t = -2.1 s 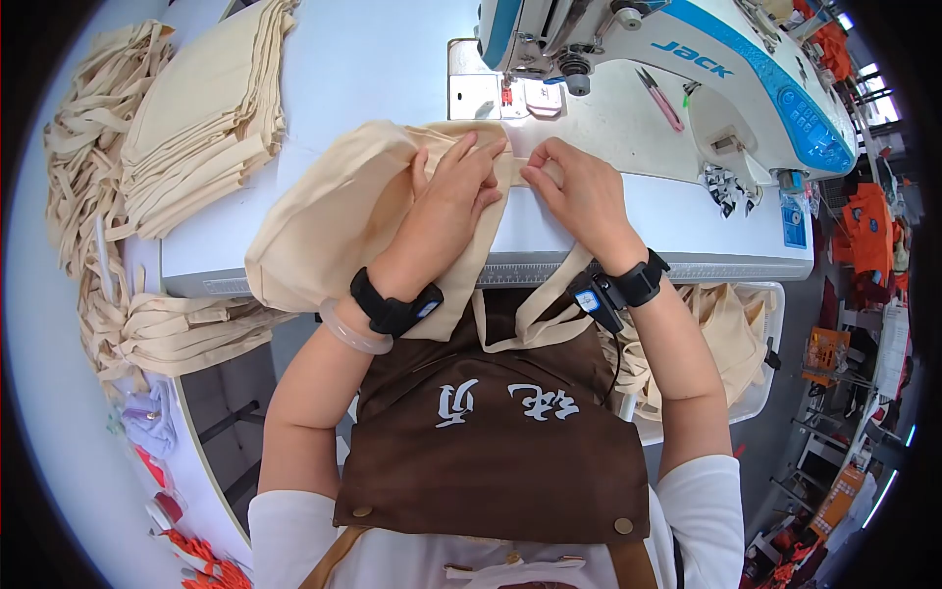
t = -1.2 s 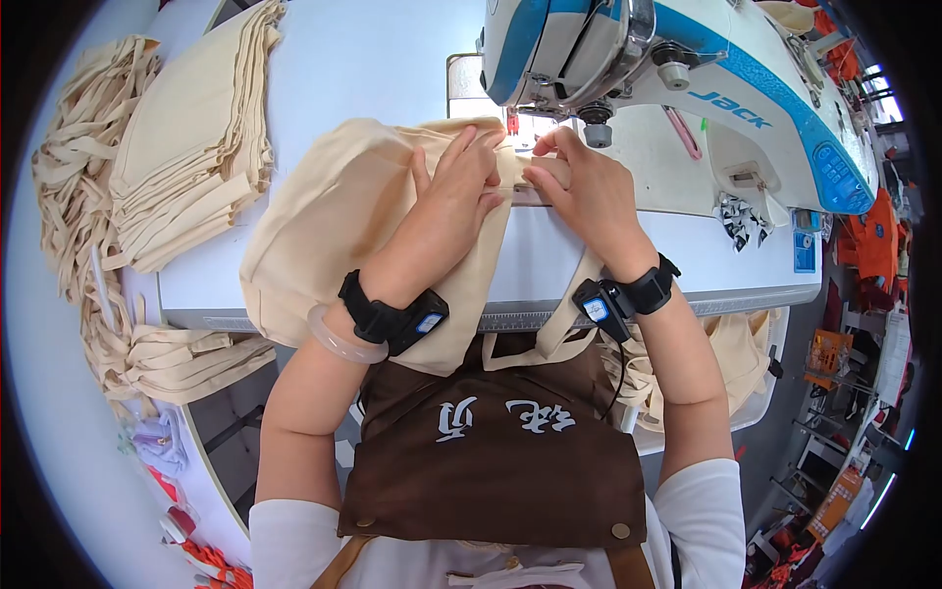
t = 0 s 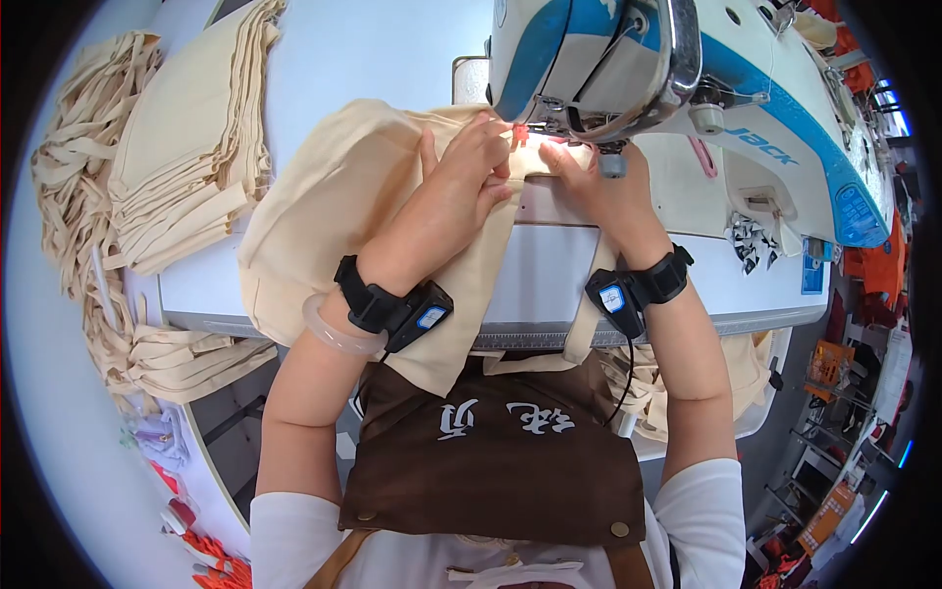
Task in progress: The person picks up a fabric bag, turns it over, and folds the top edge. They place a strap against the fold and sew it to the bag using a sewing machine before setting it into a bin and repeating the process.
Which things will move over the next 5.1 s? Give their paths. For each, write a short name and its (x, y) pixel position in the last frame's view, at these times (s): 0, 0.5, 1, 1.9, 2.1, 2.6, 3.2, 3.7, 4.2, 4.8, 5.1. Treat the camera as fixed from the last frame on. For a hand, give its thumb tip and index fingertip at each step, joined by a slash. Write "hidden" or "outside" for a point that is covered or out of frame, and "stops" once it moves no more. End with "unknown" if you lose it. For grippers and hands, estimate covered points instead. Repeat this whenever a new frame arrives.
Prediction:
left hand: (499, 190)/(512, 152) (500, 189)/(512, 153) (501, 190)/(510, 162) (501, 190)/(512, 151) (503, 188)/(513, 159) (502, 184)/(506, 169) (502, 183)/(504, 169) (504, 180)/(503, 170) (505, 175)/(501, 164) (507, 165)/(500, 160) (506, 164)/(503, 156)
right hand: (536, 153)/(575, 164) (537, 152)/(575, 166) (536, 152)/(574, 167) (536, 151)/(575, 162) (536, 151)/(573, 164) (538, 150)/(570, 163) (536, 151)/(572, 165) (545, 155)/(573, 166) (553, 160)/(570, 160) (555, 166)/(570, 161) (556, 155)/(570, 159)

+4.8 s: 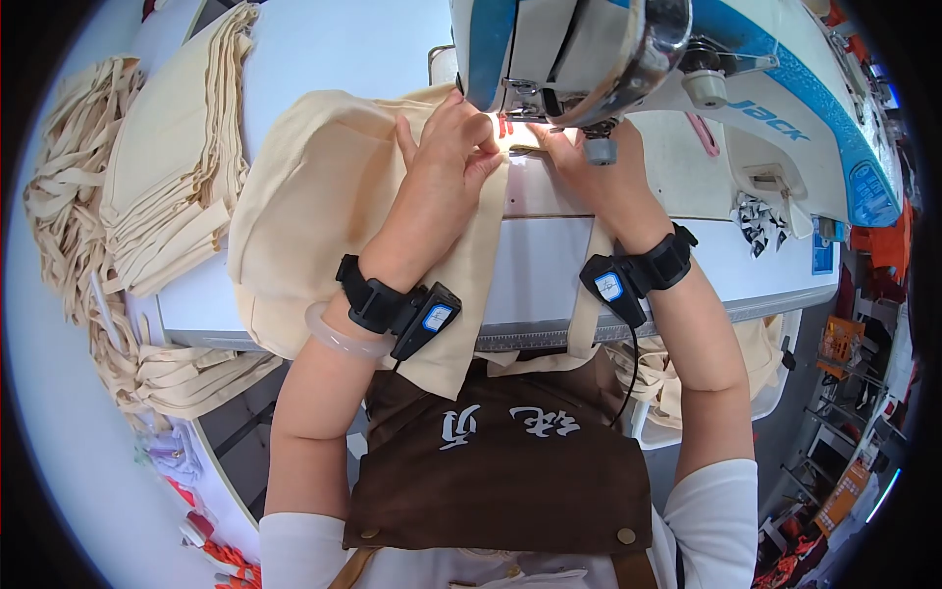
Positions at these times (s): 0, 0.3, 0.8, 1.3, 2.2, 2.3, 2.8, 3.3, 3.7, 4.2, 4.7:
cream fabric strap: (586, 306) (591, 303) (592, 301) (593, 299) (591, 300) (591, 299) (592, 301) (591, 301) (591, 309) (595, 317) (597, 322)
left hand: (493, 157)/(484, 153) (492, 156)/(488, 148) (493, 148)/(489, 139) (492, 140)/(493, 115) (486, 135)/(490, 79) (485, 137)/(489, 82) (487, 129)/(487, 72) (481, 135)/(474, 70) (485, 154)/(477, 111) (486, 148)/(486, 109) (479, 142)/(480, 107)
right hand: (546, 154)/(562, 147) (546, 142)/(562, 145) (549, 140)/(556, 139) (551, 134)/(558, 126) (561, 131)/(553, 116) (558, 126)/(551, 110) (558, 126)/(558, 116) (556, 129)/(562, 114) (547, 143)/(557, 129) (546, 137)/(561, 129) (549, 119)/(557, 115)

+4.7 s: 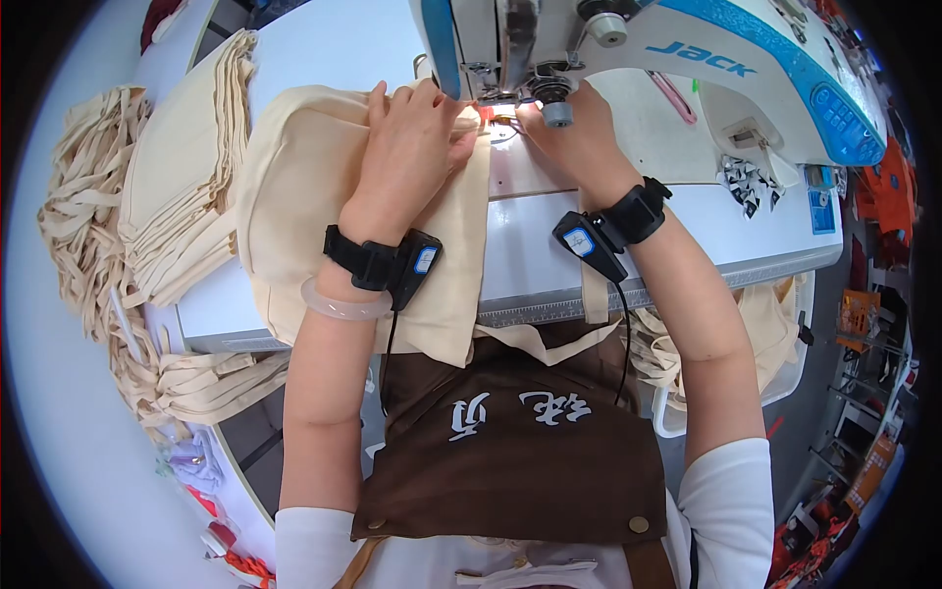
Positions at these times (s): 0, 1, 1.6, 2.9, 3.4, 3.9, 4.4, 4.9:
cream fabric bag: (350, 216) (339, 256) (339, 265) (402, 412) (441, 409) (456, 394) (466, 378) (473, 373)
cream fabric strap: (595, 293) (591, 330) (600, 279) hidden hidden hidden hidden hidden
left hand: (464, 133)/(462, 102) (456, 176)/(452, 163) (475, 214)/(439, 168) (346, 390)/(378, 343) (390, 394)/(422, 365) (366, 353)/(365, 331) (395, 344)/(398, 325) (420, 338)/(424, 314)
right hand: (525, 106)/(534, 102) (516, 160)/(528, 158) (525, 158)/(526, 151) (449, 383)/(445, 361) (455, 371)/(436, 357) (468, 365)/(477, 334) (502, 314)/(496, 312) (490, 326)/(489, 314)

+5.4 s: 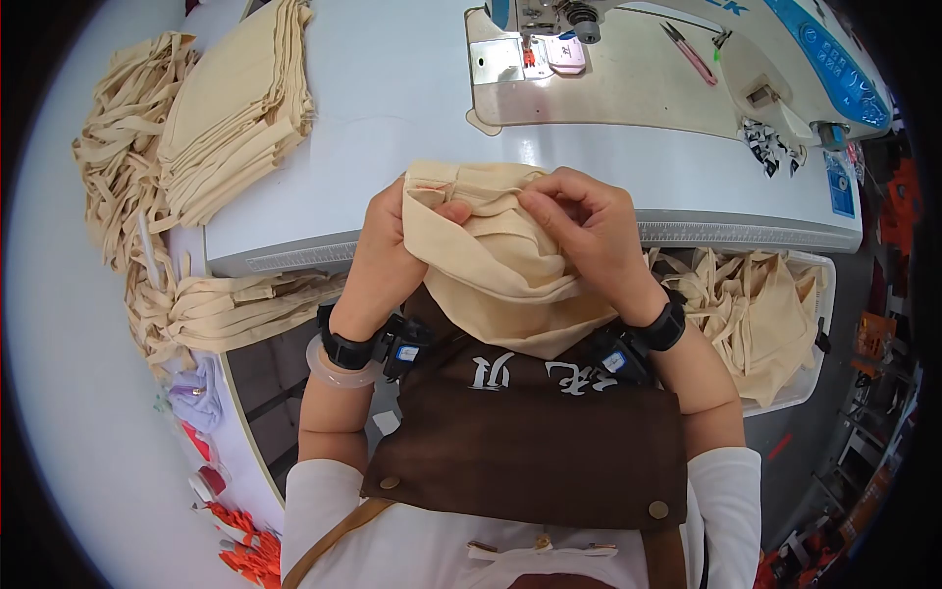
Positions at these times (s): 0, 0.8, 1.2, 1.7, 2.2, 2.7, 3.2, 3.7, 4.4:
cream fabric bag: (503, 256) (488, 248) (456, 268) (492, 236) (505, 231) (536, 242) (532, 242) (538, 245) (508, 212)
small black and white label: hidden hidden hidden hidden hidden hidden (803, 169) (732, 152) (538, 143)
left hand: (467, 198)/(465, 186) (448, 211)/(442, 187) (424, 210)/(390, 191) (521, 128)/(510, 117) (525, 118)/(525, 96) (523, 156)/(533, 148) (514, 162)/(529, 167) (534, 148)/(539, 161) (526, 141)/(538, 143)
right hand: (525, 202)/(524, 200) (523, 215)/(530, 216) (461, 254)/(470, 246) (549, 178)/(553, 175) (547, 205)/(551, 160) (607, 198)/(609, 175) (792, 197)/(798, 182) (624, 182)/(624, 164) (547, 149)/(547, 125)

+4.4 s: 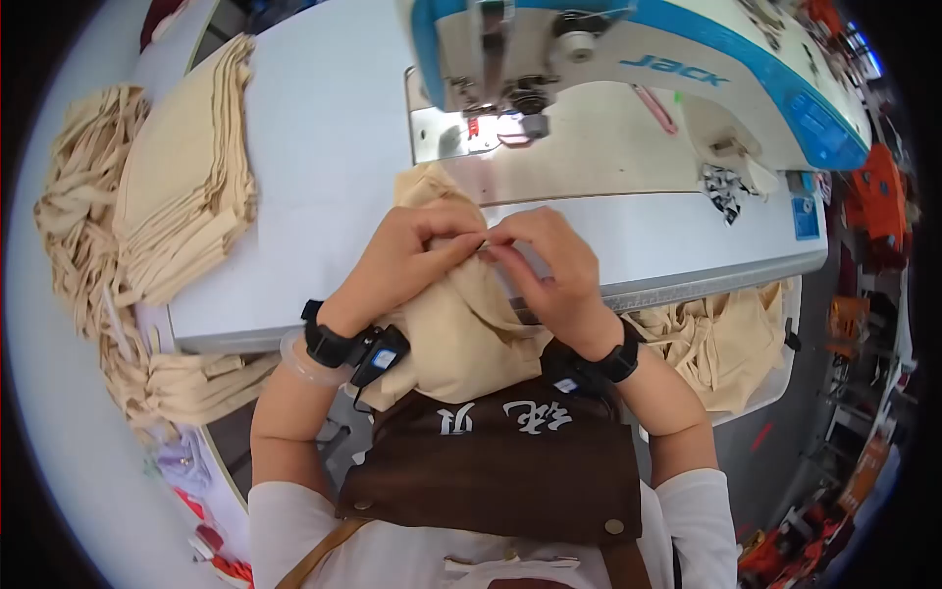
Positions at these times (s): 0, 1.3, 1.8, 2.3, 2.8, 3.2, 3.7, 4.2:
small black and white label: (486, 244) (490, 235) (489, 237) (486, 234) (484, 233) (485, 230) (488, 224) (489, 220)
left hand: (473, 240)/(487, 237) (479, 241)/(485, 236) (477, 246)/(490, 240) (477, 236)/(486, 234) (477, 235)/(489, 229) (476, 234)/(481, 225) (476, 236)/(475, 221) (477, 237)/(475, 219)
right hand: (495, 251)/(495, 232) (505, 255)/(505, 251) (503, 234)/(500, 223) (501, 233)/(500, 224) (496, 233)/(499, 222) (494, 232)/(499, 217) (495, 231)/(501, 209) (493, 225)/(497, 206)

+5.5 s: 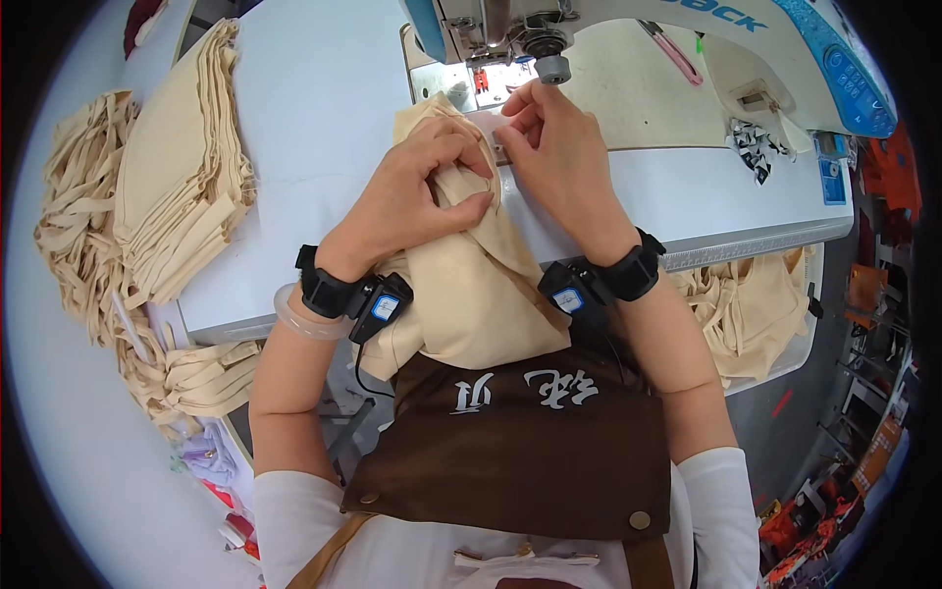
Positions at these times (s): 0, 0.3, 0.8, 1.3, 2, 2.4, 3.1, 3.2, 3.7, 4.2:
left hand: (482, 200)/(479, 173) (481, 201)/(477, 169) (477, 202)/(488, 158) (473, 206)/(487, 161) (466, 214)/(489, 161) (466, 215)/(488, 163) (461, 211)/(487, 162) (462, 211)/(486, 163) (459, 204)/(470, 158) (456, 201)/(491, 151)
right hand: (506, 128)/(515, 109) (503, 134)/(510, 118) (507, 143)/(516, 130) (520, 203)/(503, 163) (525, 204)/(505, 162) (524, 204)/(504, 161) (525, 200)/(506, 161) (527, 202)/(508, 160) (532, 202)/(509, 160) (536, 199)/(511, 159)

